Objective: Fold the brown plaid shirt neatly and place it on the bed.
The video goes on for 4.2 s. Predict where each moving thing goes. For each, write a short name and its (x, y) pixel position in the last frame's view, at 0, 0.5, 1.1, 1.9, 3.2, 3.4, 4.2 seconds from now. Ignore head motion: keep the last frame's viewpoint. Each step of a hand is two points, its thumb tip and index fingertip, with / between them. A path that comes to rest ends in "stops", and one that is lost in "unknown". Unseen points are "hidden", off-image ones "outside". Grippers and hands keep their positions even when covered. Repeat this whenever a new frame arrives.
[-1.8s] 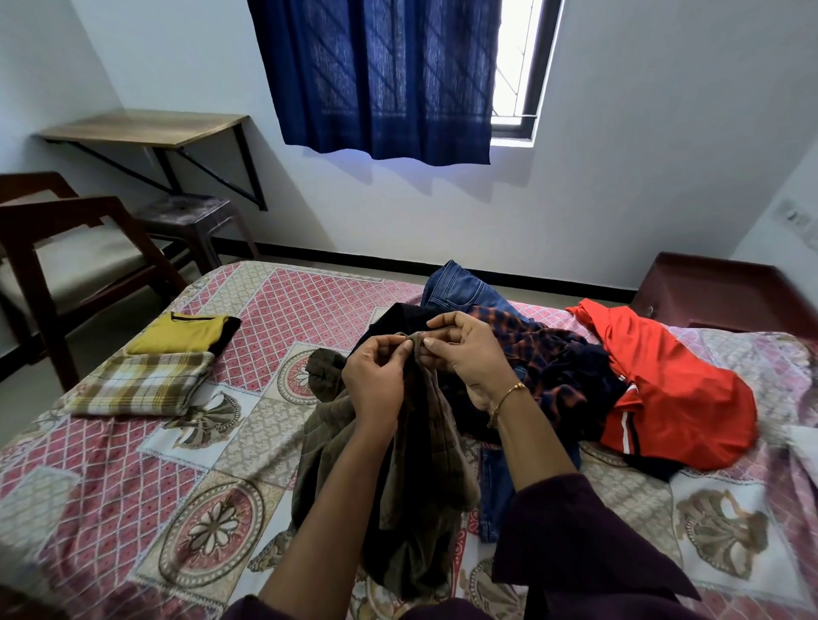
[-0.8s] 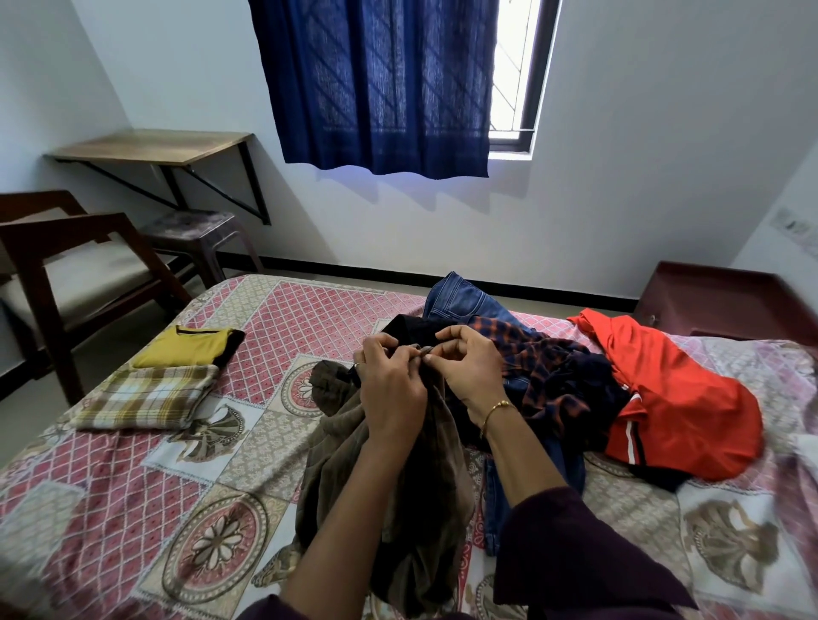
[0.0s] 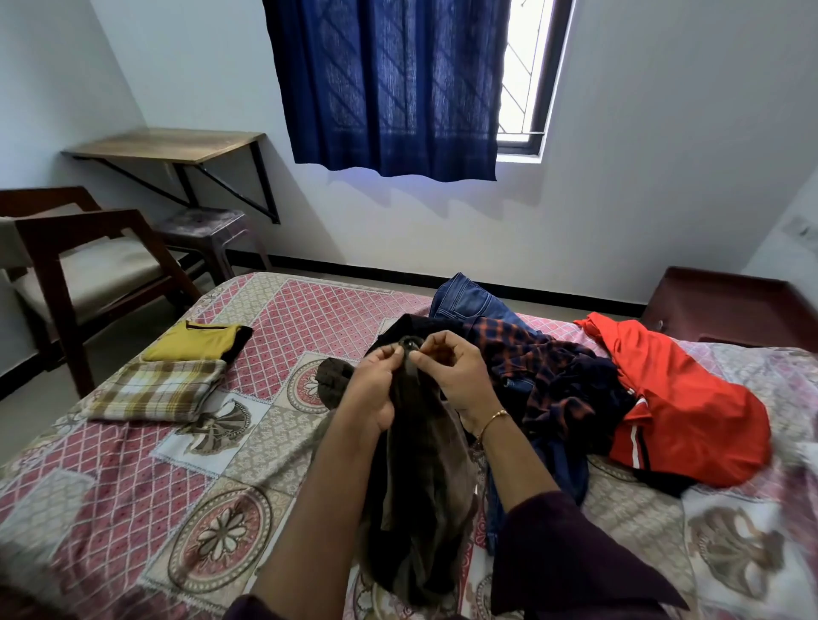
brown plaid shirt: (415, 476) (413, 465) (403, 461) (423, 463) (413, 485) (417, 478) (413, 487)
left hand: (406, 349)/(413, 350) (402, 359)/(411, 353) (344, 370)/(354, 368) (391, 354)/(404, 354) (441, 392)/(441, 370) (416, 374)/(409, 374) (420, 373)/(414, 367)
right hand: (412, 356)/(420, 352) (447, 350)/(434, 340) (455, 349)/(442, 338) (466, 343)/(464, 327) (434, 363)/(429, 371) (446, 356)/(438, 359) (418, 366)/(420, 345)

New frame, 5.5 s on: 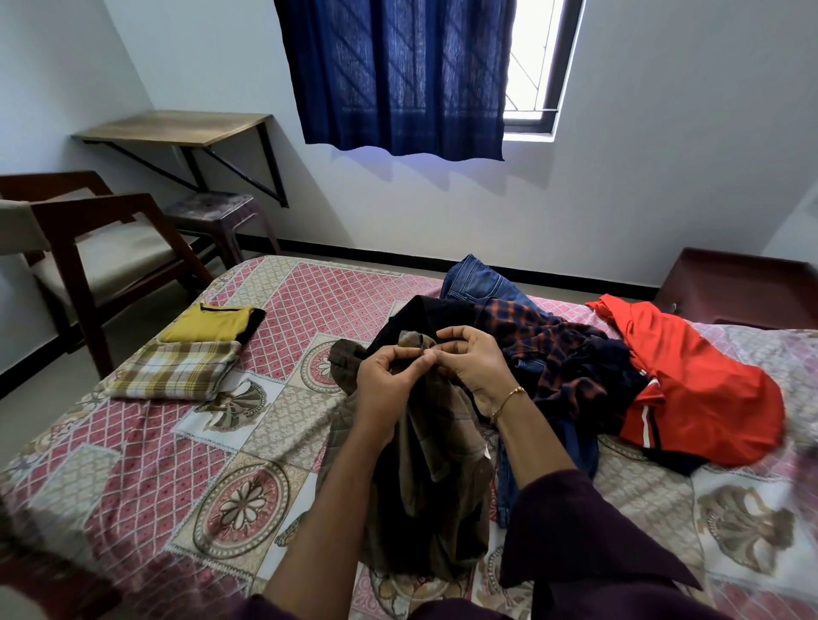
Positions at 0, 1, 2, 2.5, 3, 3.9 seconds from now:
brown plaid shirt: (422, 463) (397, 444) (393, 421) (452, 401) (510, 383) (545, 380)
black garment: (428, 316) (428, 316) (438, 320) (506, 311) (590, 321) (667, 331)
navy and orange checked shirt: (565, 358) (565, 358) (565, 358) (597, 359) (705, 359) hidden
blue jeans: (481, 284) (481, 284) (481, 284) (491, 295) (527, 298) (545, 307)
left hand: (426, 357)/(424, 355) (381, 330)/(372, 335) (401, 372)/(392, 376) (466, 349)/(463, 352) (548, 327)/(545, 327) (615, 342)/(621, 337)
right hand: (425, 354)/(433, 336) (408, 347)/(401, 344) (406, 355)/(399, 352) (502, 340)/(501, 339) (614, 328)/(613, 333) (660, 355)/(673, 340)

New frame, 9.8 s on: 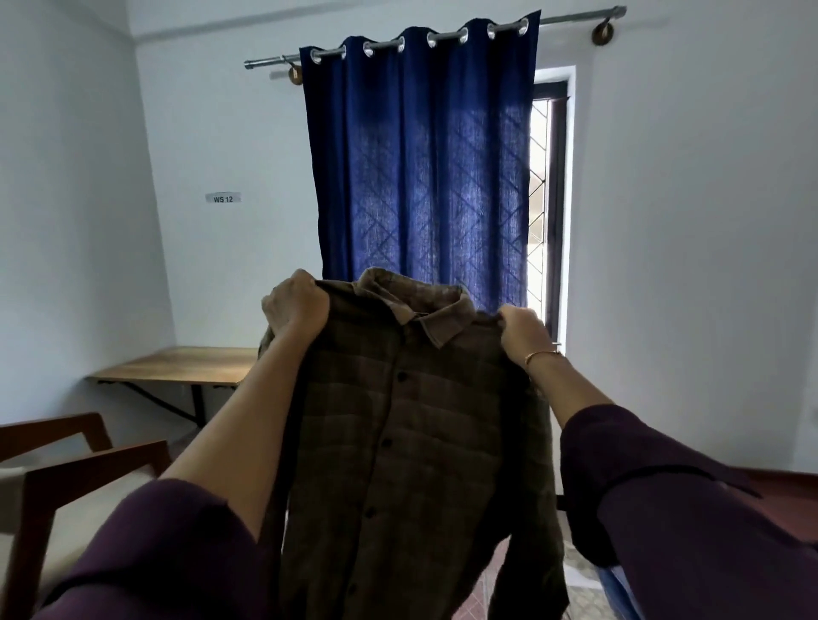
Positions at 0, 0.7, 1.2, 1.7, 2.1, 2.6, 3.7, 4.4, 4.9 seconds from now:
brown plaid shirt: (403, 447) (422, 432) (432, 431) (514, 506) (535, 494) (502, 465) (458, 445) (461, 451) (433, 451)
left hand: (304, 284)/(312, 295) (309, 254)/(317, 269) (371, 277)/(356, 276) (411, 418)/(405, 385) (470, 432)/(474, 418) (410, 331)/(421, 340) (378, 262)/(383, 267) (381, 278)/(388, 280) (369, 273)/(380, 273)
right hand: (503, 326)/(496, 326) (526, 275)/(519, 279) (549, 278)/(543, 281) (536, 298)/(527, 296) (559, 282)/(542, 286) (594, 317)/(584, 328) (537, 288)/(524, 287) (541, 297)/(536, 293) (524, 295)/(506, 296)

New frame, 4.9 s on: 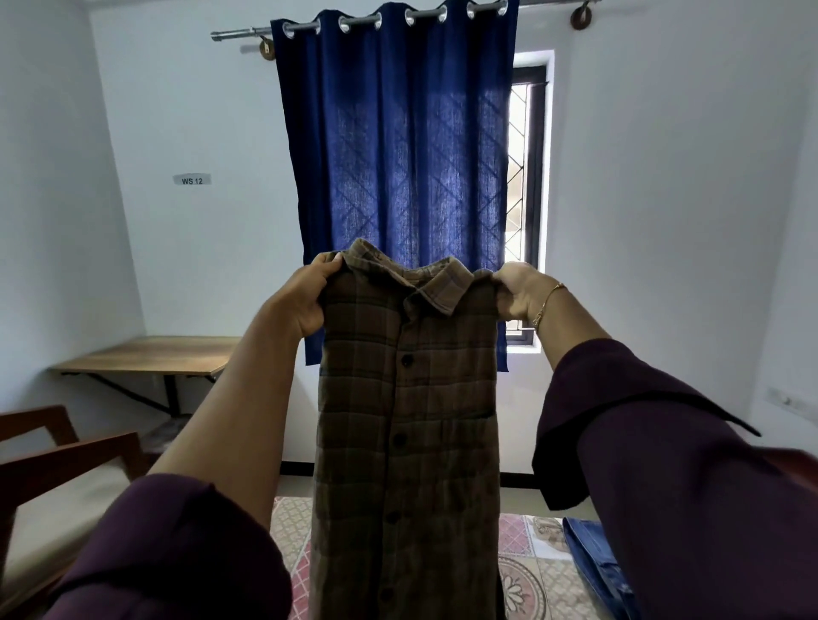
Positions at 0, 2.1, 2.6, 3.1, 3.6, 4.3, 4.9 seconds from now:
brown plaid shirt: (409, 435) (445, 414) (411, 420) (418, 428) (446, 476) (434, 561) (418, 599)
left hand: (344, 257)/(355, 257) (425, 279)/(441, 284) (400, 248)/(402, 264) (355, 271)/(369, 256) (348, 316)/(346, 285) (368, 367)/(356, 358) (385, 510)/(382, 495)
right hand: (500, 280)/(482, 280) (478, 274)/(454, 280) (420, 271)/(421, 289) (471, 274)/(456, 289) (482, 269)/(469, 270) (488, 376)/(488, 387) (469, 518)/(461, 513)

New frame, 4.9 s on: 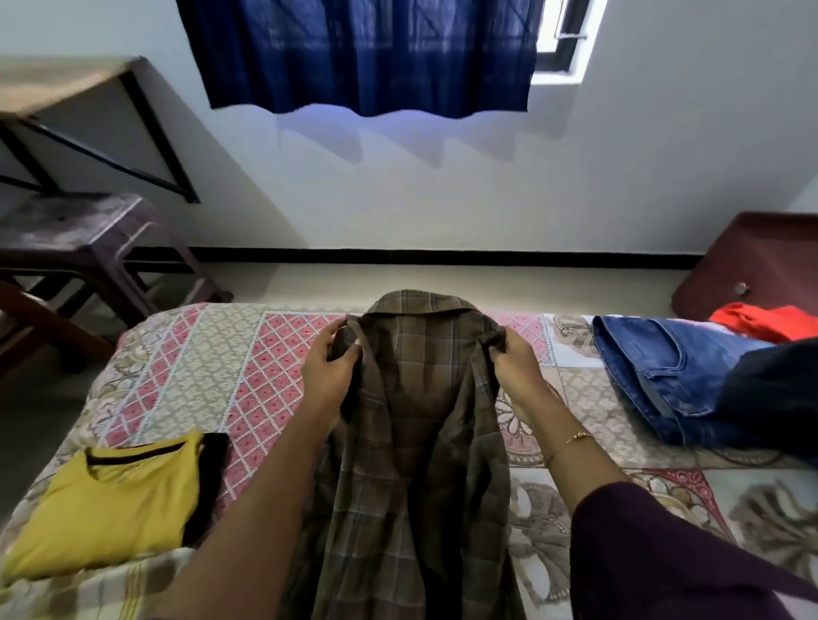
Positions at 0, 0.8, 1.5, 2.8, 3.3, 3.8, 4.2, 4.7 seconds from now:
brown plaid shirt: (412, 460) (404, 443) (400, 458) (396, 440) (395, 461) (401, 517) (393, 551) (388, 558)
left hand: (353, 342)/(346, 319) (355, 348)/(345, 349) (392, 418)/(389, 402) (436, 388)/(433, 357) (446, 405)/(440, 369) (410, 470)/(399, 457) (398, 537)/(382, 540) (406, 522)/(431, 536)
right hand: (490, 346)/(477, 339) (451, 347)/(452, 351) (430, 431)/(428, 433) (440, 367)/(430, 362) (437, 397)/(449, 386) (432, 517)/(437, 524) (433, 530)/(439, 540) (441, 560)/(428, 534)

